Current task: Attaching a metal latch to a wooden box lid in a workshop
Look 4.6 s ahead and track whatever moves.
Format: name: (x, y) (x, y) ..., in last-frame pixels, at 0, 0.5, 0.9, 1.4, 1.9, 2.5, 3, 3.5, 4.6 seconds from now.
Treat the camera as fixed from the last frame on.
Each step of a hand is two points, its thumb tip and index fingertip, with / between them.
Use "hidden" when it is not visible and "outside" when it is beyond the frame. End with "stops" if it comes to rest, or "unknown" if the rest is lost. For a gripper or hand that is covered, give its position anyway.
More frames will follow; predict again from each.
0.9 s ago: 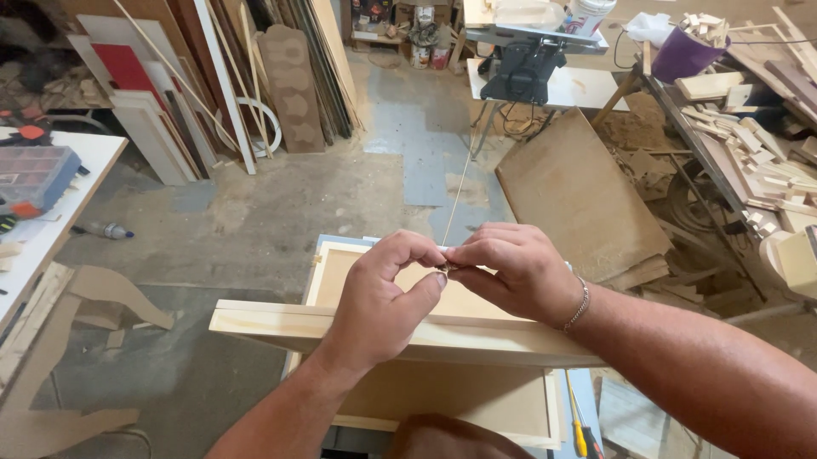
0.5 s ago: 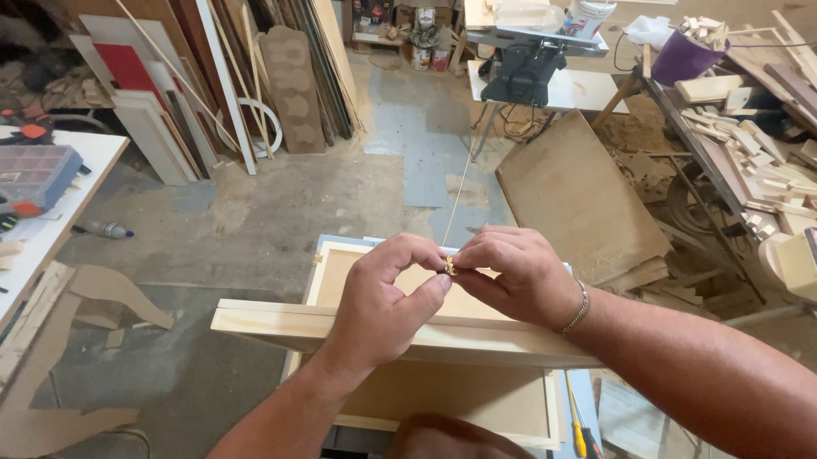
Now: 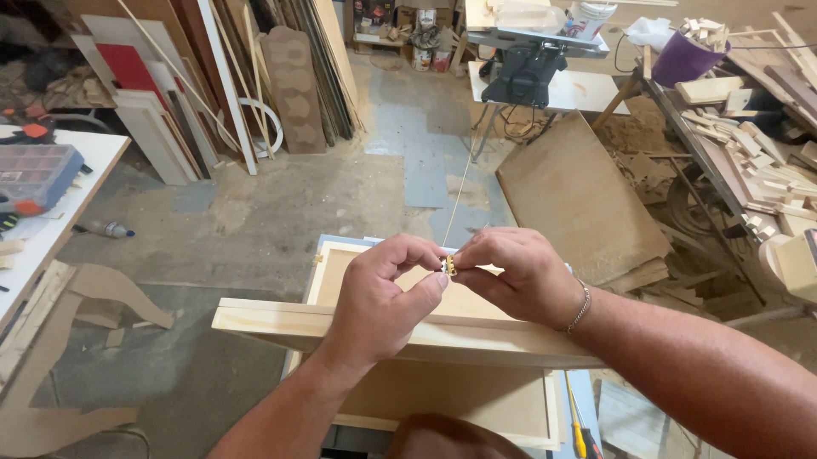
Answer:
small brass latch: (449, 266) (451, 258) (449, 262) (450, 264) (450, 257) (444, 248) (443, 244) (469, 250) hidden
flat wooden box with pine frame and brass hinges: (411, 338) (411, 338) (411, 338) (411, 338) (411, 338) (411, 338) (411, 338) (411, 338) (461, 335)
left hand: (441, 277)/(440, 270) (440, 274)/(441, 265) (441, 270)/(441, 264) (439, 266)/(444, 264) (436, 257)/(441, 257) (437, 246)/(437, 249) (434, 239)/(433, 245) (465, 264)/(462, 264) (394, 311)/(363, 284)
right hand: (457, 267)/(457, 267) (460, 262)/(459, 258) (455, 263)/(452, 256) (457, 248)/(455, 262) (454, 239)/(454, 254) (449, 242)/(454, 247) (449, 233)/(452, 241) (470, 256)/(478, 264) (619, 387)/(613, 399)

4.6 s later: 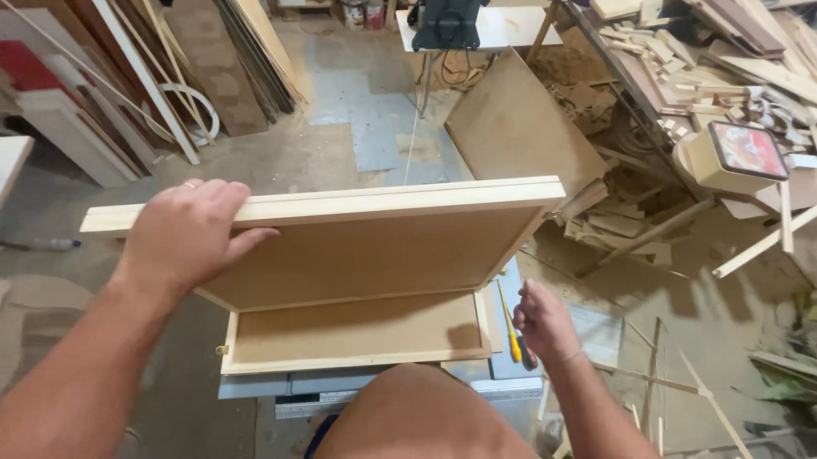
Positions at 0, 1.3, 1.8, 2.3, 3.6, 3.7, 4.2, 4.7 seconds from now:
flat wooden box with pine frame and brass hinges: (351, 249) (423, 101) (356, 151) (343, 276) (348, 276) (350, 270) (344, 273) (356, 272)
left hand: (272, 232)/(236, 211) (147, 55)/(81, 144) (235, 292)/(252, 297) (312, 359)/(345, 355) (325, 346)/(366, 365) (328, 344)/(364, 362) (320, 343)/(352, 365) (314, 341)/(343, 367)
right hand: (528, 281)/(525, 294) (578, 164)/(590, 206) (453, 41)/(466, 52) (332, 186)/(369, 179) (323, 204)/(361, 197) (324, 204)/(360, 194) (325, 203)/(364, 196) (335, 223)/(352, 214)

